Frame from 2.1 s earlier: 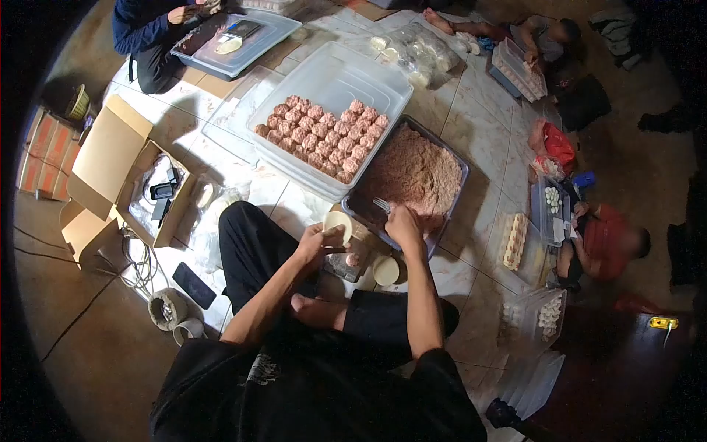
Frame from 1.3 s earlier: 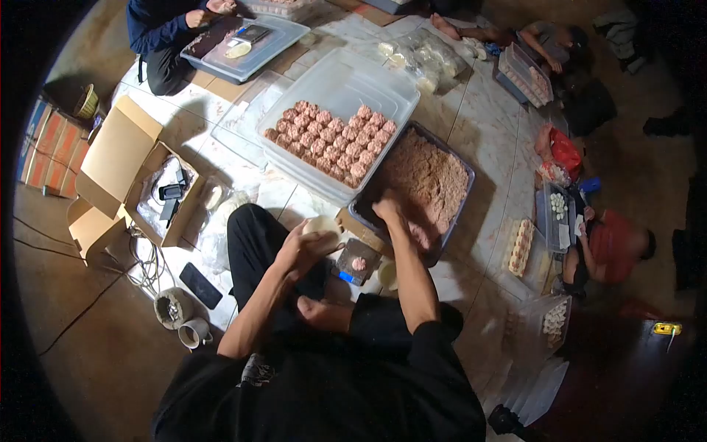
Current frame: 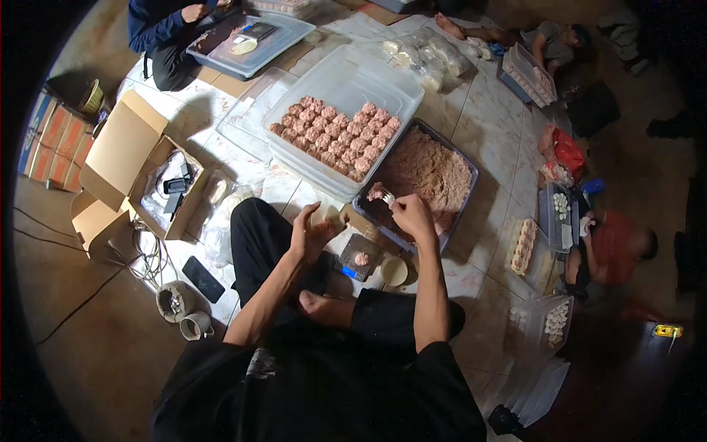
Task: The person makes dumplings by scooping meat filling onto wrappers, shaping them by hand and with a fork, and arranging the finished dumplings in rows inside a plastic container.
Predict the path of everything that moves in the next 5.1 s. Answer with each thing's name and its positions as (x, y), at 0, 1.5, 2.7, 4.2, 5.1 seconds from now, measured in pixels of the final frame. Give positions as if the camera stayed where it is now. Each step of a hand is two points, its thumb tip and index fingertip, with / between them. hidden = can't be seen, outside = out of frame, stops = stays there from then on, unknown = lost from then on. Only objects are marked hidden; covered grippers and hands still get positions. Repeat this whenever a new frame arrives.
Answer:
blue-handled metal fork: (391, 201) (367, 242) (414, 220) (415, 262) (396, 271)
round wrapper formed into a pink meat dumpling: (326, 222) (352, 229) (359, 249) (366, 245) (374, 246)
left hand: (318, 203)/(335, 209) (326, 205)/(352, 218) (374, 253)/(371, 239) (391, 259)/(371, 242) (377, 251)/(376, 240)
right hand: (392, 204)/(398, 207) (369, 243)/(374, 247) (405, 222)/(404, 227) (417, 280)/(416, 273) (401, 278)/(406, 286)

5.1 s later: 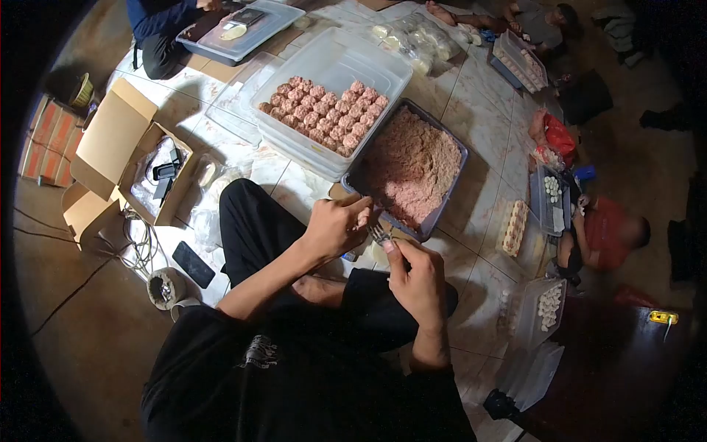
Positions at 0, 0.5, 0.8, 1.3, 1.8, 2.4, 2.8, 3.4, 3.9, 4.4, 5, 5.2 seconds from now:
blue-handled metal fork: (386, 241) (393, 221) (401, 229) (398, 245) (394, 246) (394, 250) (384, 246) (433, 243) (383, 252) (381, 245) (412, 210) (412, 210)
round wrapper formed into a pink meat dumpling: (362, 218) (361, 211) (352, 214) (362, 231) (360, 228) (367, 233) (356, 225) (327, 209) (370, 236) (365, 228) (271, 189) (324, 209)
pink meat dumpling: (351, 236) (351, 236) (351, 236) (351, 236) (351, 236) (351, 236) (351, 236) (351, 236) hidden hidden (348, 239) (348, 198)
left hand: (366, 223)/(365, 211) (359, 224)/(353, 208) (372, 226)/(367, 212) (361, 241)/(359, 227) (370, 241)/(371, 229) (367, 241)/(371, 223) (362, 230)/(359, 217) (354, 220)/(345, 210) (369, 243)/(367, 227) (365, 235)/(365, 223) (307, 183)/(290, 197) (344, 216)/(333, 214)
right hand: (391, 246)/(396, 257) (396, 223)/(397, 229) (405, 236)/(406, 232) (401, 251)/(406, 254) (396, 255)/(401, 258) (400, 260)/(405, 265) (396, 251)/(400, 258) (434, 248)/(436, 249) (391, 259)/(396, 261) (390, 255)/(394, 257) (344, 253)/(343, 224) (345, 237)/(344, 228)

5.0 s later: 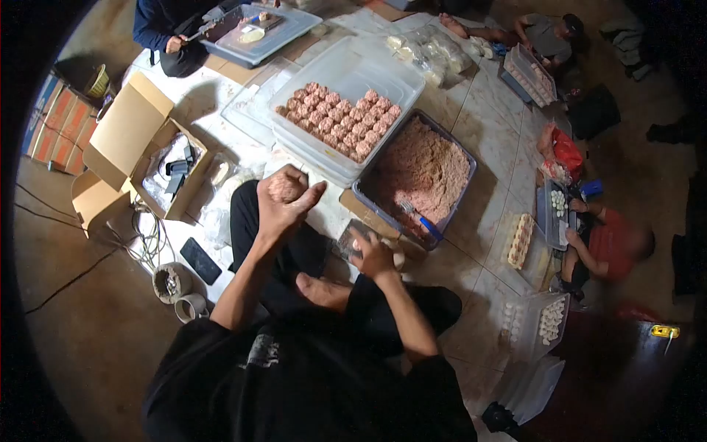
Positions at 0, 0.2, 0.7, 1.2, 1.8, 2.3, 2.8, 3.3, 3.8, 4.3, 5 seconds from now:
round wrapper formed into a pink meat dumpling: (286, 188) (335, 211) (344, 229) (350, 240) (354, 241) (352, 147) (358, 87) stops
pink meat dumpling: (357, 244) (359, 206) (364, 97) (349, 108) (353, 97) stops
left hand: (322, 185)/(304, 197) (355, 220)/(344, 217) (353, 250)/(360, 232) (307, 185)/(314, 191) (313, 193)/(318, 198) (314, 191)/(320, 196) (309, 190)/(318, 193) (320, 203)/(325, 206) (356, 241)/(363, 247) (354, 240)/(359, 246) (393, 263)/(396, 263)
right hand: (352, 258)/(352, 229) (353, 243)/(353, 234) (348, 90)/(356, 84) (342, 102)/(347, 89) (345, 247)/(344, 235) (356, 154)/(352, 139) (338, 72)/(356, 84) (380, 256)/(392, 254) (387, 265)/(390, 262) (393, 266)/(395, 268) (384, 262)/(383, 258)

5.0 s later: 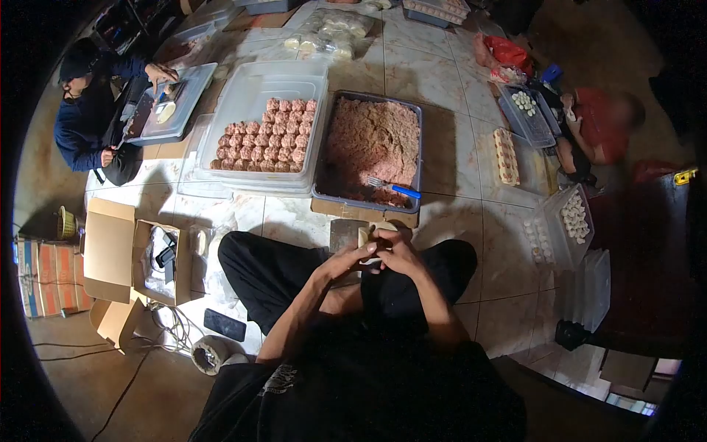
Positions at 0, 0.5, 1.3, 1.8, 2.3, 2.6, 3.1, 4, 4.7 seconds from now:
blue-handled metal fork: (395, 188) (395, 188) (398, 157) (373, 172) (347, 199) (376, 200) (366, 206) (343, 219) (343, 222)
round wrapper formed into a pink meat dumpling: (366, 238) (321, 230) (296, 231) (288, 231) (329, 192) (312, 211) (293, 221) (314, 224) (322, 215)
pale round dumpling wrapper: (382, 232) (399, 224) (385, 234) stops
left hand: (374, 245)/(383, 242) (329, 227)/(341, 217) (311, 231)/(312, 229) (289, 223)/(295, 218) (339, 194)/(340, 189) (319, 205)/(316, 205) (273, 214)/(294, 208) (285, 205)/(317, 206) (294, 199)/(326, 203)
right hand: (370, 247)/(369, 244) (408, 223)/(405, 226) (395, 166)/(394, 164) (375, 172)/(378, 171) (349, 206)/(353, 209) (381, 210)/(383, 209) (360, 168)/(361, 171) (348, 221)/(349, 219) (345, 227)/(349, 224)

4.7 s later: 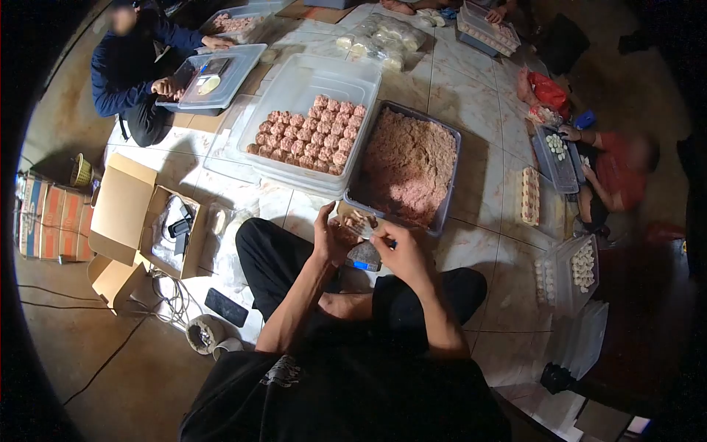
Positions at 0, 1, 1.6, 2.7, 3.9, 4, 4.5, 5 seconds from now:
blue-handled metal fork: (374, 234) (370, 269) (389, 251) (395, 250) (432, 208) (425, 208) (396, 244) (415, 240)
round wrapper formed into a pink meat dumpling: (353, 222) (332, 246) (355, 252) (344, 236) (364, 236) (354, 230) (370, 243) (361, 235)
left hand: (330, 202)/(360, 212) (300, 227)/(346, 226) (374, 257)/(376, 249) (377, 250)/(355, 217) (378, 239)/(367, 239) (374, 234)/(363, 233) (378, 247)/(373, 243) (388, 248)/(377, 237)
right hand: (376, 239)/(380, 237) (365, 261)/(368, 254) (363, 249)/(374, 225) (398, 262)/(404, 263) (426, 204)/(426, 205) (422, 206)/(422, 206) (400, 250)/(405, 245) (422, 251)/(426, 249)

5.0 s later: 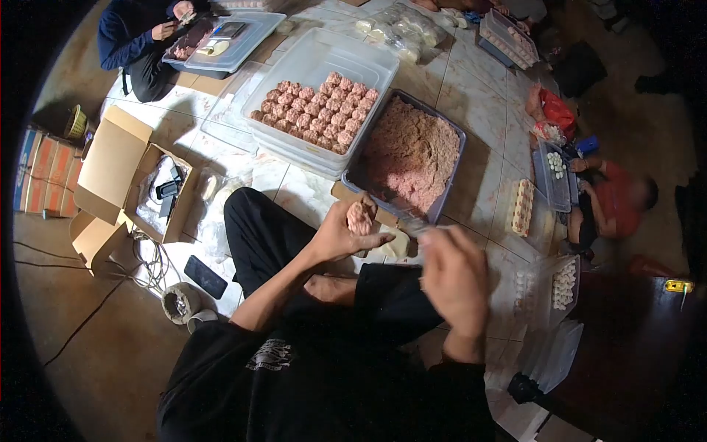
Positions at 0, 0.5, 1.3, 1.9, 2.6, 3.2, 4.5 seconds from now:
blue-handled metal fork: (419, 231) (387, 242) (432, 201) (408, 192) (375, 231) (400, 225) (439, 199)
round wrapper formed into a pink meat dumpling: (360, 218) (364, 221) (326, 226) (329, 214) (356, 213) (360, 212) (347, 202)
left hand: (386, 235)/(376, 222) (375, 221)/(367, 212) (352, 221)/(329, 231) (356, 221)/(344, 212) (364, 215)/(360, 200) (374, 223)/(363, 213) (354, 195)/(361, 199)
right hand: (425, 242)/(428, 241) (397, 255)/(400, 254) (423, 195)/(425, 195) (412, 193)/(411, 189) (389, 238)/(389, 232) (411, 238)/(413, 230) (424, 198)/(427, 197)

